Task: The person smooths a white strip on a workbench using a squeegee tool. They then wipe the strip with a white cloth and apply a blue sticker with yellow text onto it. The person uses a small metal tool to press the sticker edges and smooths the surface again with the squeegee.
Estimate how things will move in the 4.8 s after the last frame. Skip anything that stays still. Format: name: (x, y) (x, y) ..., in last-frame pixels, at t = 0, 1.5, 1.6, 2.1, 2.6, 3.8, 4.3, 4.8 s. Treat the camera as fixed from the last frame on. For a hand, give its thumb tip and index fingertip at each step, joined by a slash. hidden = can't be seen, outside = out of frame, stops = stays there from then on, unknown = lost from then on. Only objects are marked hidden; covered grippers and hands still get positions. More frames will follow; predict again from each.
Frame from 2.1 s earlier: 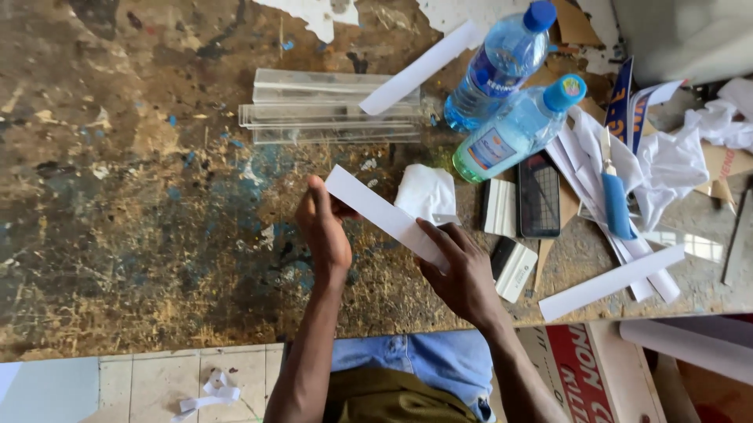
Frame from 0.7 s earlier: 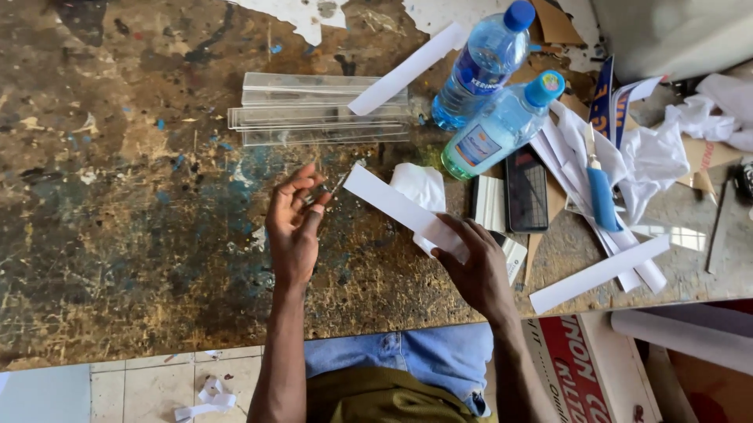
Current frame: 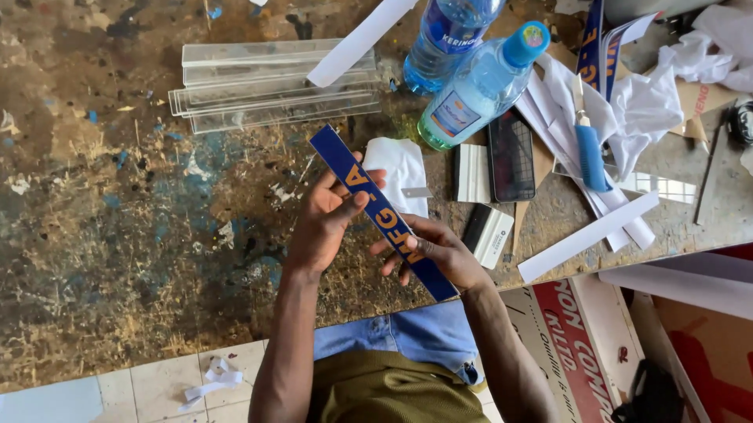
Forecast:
white-backed blue sign strip with yellow text: (384, 213) (395, 193) (396, 193) (398, 188) (379, 194) (314, 132) (357, 143) (295, 161)
left hand: (365, 194)/(357, 156) (288, 189)/(307, 190) (288, 189)/(304, 194) (315, 187)/(319, 181) (431, 200)/(416, 187) (342, 197)/(353, 181) (359, 211)/(372, 205) (304, 217)/(318, 209)
right hand: (406, 244)/(381, 217) (476, 196)/(481, 192) (477, 196)/(483, 191) (484, 197)/(488, 192) (478, 204)/(475, 205) (407, 218)/(404, 201) (470, 203)/(491, 173) (457, 244)/(495, 207)

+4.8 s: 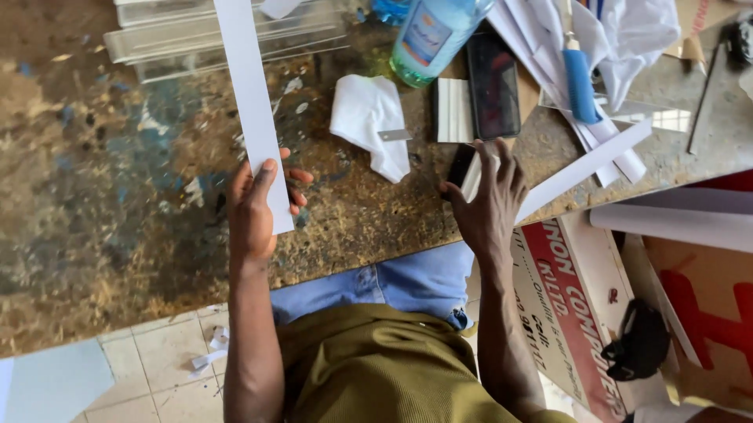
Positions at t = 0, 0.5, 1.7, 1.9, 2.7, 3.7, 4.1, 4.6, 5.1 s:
white-backed blue sign strip with yellow text: (254, 100) (287, 159) (271, 158) (268, 154) (276, 160) (277, 169) (279, 165) (272, 168) (272, 168)
white squeegee with black felt edge: (467, 173) (456, 181) (227, 236) (220, 242) (218, 215) (251, 148) (281, 64) (280, 55) (144, 134)
left hand: (270, 162)/(287, 155) (281, 203)/(301, 200) (207, 233)/(173, 213) (156, 243)/(136, 221) (165, 235)/(150, 209) (165, 231)/(155, 201) (173, 230)/(158, 203) (222, 198)/(196, 188) (205, 188)/(222, 188)
right hand: (440, 186)/(478, 143) (447, 191)/(477, 143) (264, 230)/(239, 228) (260, 237)/(233, 236) (252, 211)/(237, 209) (280, 152)/(263, 147) (302, 95)/(301, 83) (277, 83)/(295, 84) (160, 144)/(172, 114)

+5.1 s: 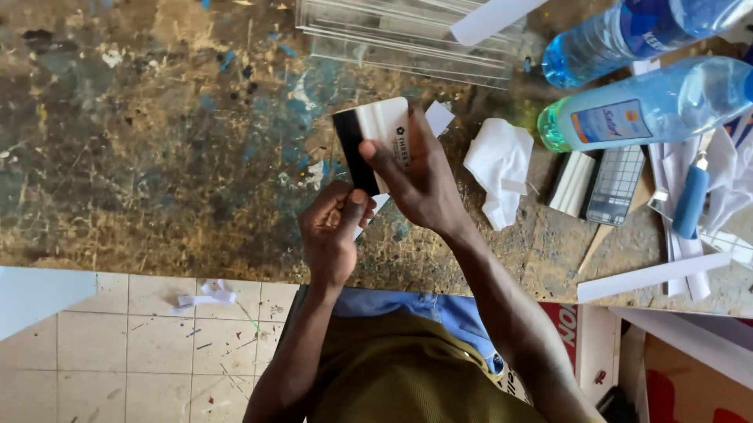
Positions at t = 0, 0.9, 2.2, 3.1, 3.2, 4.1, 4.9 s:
white squeegee with black felt edge: (374, 146) (384, 182) (445, 111) (357, 190) (396, 156) (386, 194) (409, 159)
left hand: (358, 190)/(370, 193) (330, 194)/(313, 176) (283, 229)/(286, 204) (275, 230)/(276, 205) (275, 231)/(275, 206) (285, 230)/(293, 208) (288, 229)/(296, 207)
right hand: (361, 148)/(371, 118) (393, 184)/(381, 180) (433, 116)/(452, 105) (373, 191)/(374, 171) (409, 173)/(404, 153) (404, 191)/(383, 185) (428, 154)/(406, 154)

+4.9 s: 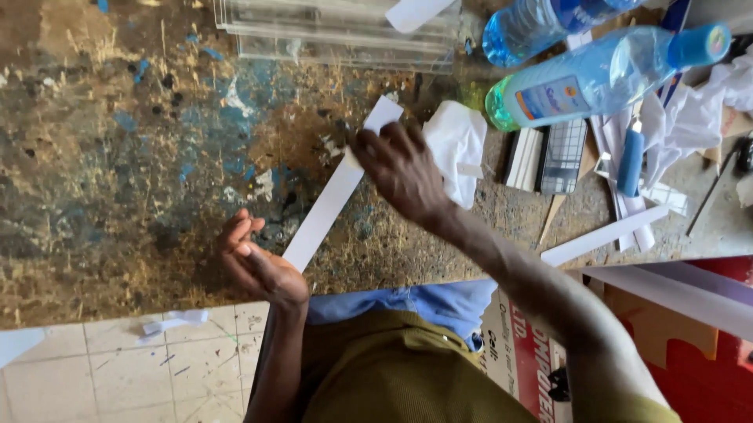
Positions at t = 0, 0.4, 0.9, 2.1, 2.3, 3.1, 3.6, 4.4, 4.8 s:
white squeegee with black felt edge: (358, 156) (321, 220) (358, 168) (347, 166) (325, 198) (355, 214) (332, 191) (328, 216) (319, 221)
left hand: (239, 250)/(245, 225) (238, 250)/(244, 225) (241, 251)/(245, 226) (189, 257)/(218, 223) (196, 262)/(220, 225) (229, 234)/(263, 182) (399, 134)/(417, 119) (285, 248)/(300, 222) (282, 224)/(298, 199)
right hand: (376, 149)/(354, 152) (343, 204)/(325, 207) (381, 162)/(356, 165) (335, 202)/(337, 180) (320, 218)/(321, 190) (349, 226)/(353, 206) (353, 201)/(330, 193) (333, 218)/(336, 217) (339, 219)/(328, 224)

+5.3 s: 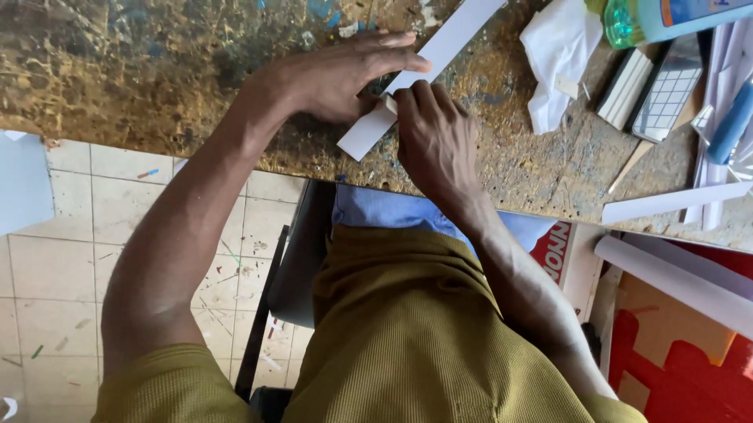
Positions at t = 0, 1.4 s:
right hand: (420, 113)/(409, 110) (392, 119)/(392, 127)

